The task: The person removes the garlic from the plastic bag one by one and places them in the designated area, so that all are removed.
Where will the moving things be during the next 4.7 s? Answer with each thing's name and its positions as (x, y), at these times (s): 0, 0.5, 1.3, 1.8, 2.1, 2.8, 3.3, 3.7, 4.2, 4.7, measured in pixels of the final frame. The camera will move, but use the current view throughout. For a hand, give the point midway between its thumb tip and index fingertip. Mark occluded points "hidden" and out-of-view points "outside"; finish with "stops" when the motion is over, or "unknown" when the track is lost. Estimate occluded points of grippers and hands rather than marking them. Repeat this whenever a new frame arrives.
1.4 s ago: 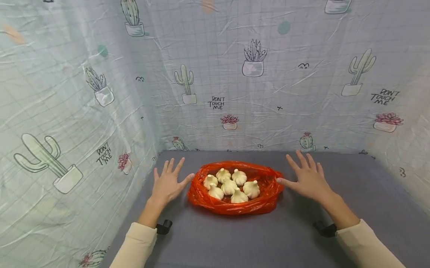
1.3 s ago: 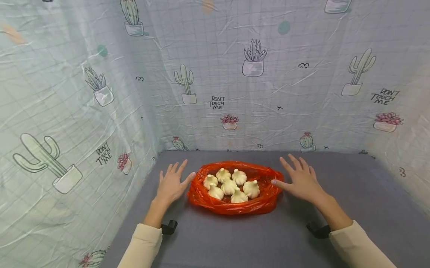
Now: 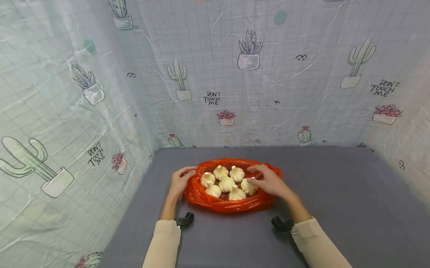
white garlic bulb: (249, 187) (248, 186) (249, 185) (251, 183) (252, 180) (258, 174) (269, 168) (277, 164) (285, 163) (292, 164)
right hand: (246, 176) (246, 182) (245, 187) (245, 184) (246, 181) (253, 175) (264, 167) (272, 164) (281, 162) (288, 162)

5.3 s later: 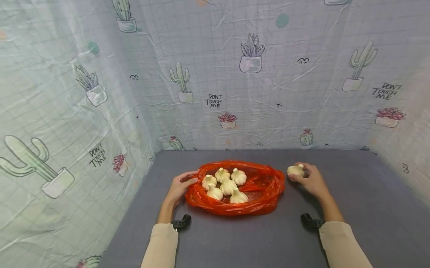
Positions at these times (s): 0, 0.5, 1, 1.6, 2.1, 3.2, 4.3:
right hand: (292, 170) (291, 167) (289, 165) (286, 166) (287, 166) (292, 164) (264, 161)

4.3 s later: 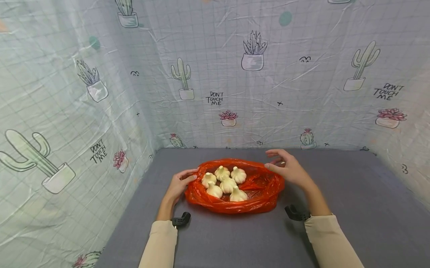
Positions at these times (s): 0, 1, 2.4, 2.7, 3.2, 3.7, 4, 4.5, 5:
white garlic bulb: (238, 195) (238, 195) (238, 196) (239, 196) (241, 191) (247, 182) (252, 179) (260, 172) (268, 167)
right hand: (265, 160) (238, 187) (237, 196) (237, 196) (239, 191) (245, 182) (251, 178) (258, 172) (268, 166)

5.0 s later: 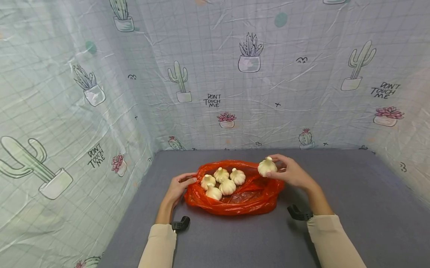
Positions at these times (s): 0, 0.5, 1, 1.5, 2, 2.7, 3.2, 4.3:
white garlic bulb: (267, 167) (274, 164) (284, 160) (293, 158) (300, 160) (305, 164) (305, 167) (304, 169)
right hand: (266, 167) (273, 163) (282, 159) (292, 157) (299, 157) (303, 161) (303, 164) (303, 166)

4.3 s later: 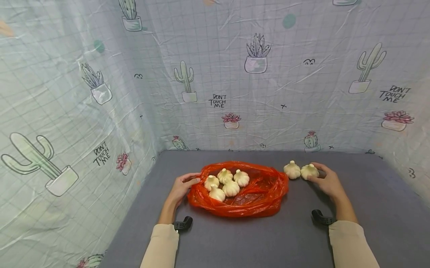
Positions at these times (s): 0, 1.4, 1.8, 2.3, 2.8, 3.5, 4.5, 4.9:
right hand: (308, 169) (303, 154) (283, 156) (265, 164) (252, 172) (241, 178) (239, 181) (241, 182)

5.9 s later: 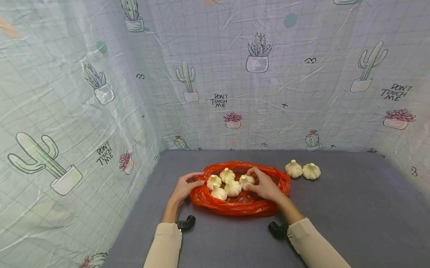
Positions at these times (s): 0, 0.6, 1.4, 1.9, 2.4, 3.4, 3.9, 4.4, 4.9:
white garlic bulb: (247, 182) (244, 179) (245, 180) (248, 176) (254, 170) (282, 155) (294, 153) (308, 153) (320, 156)
right hand: (245, 182) (245, 179) (244, 180) (247, 175) (253, 169) (280, 153) (295, 151) (308, 152) (320, 154)

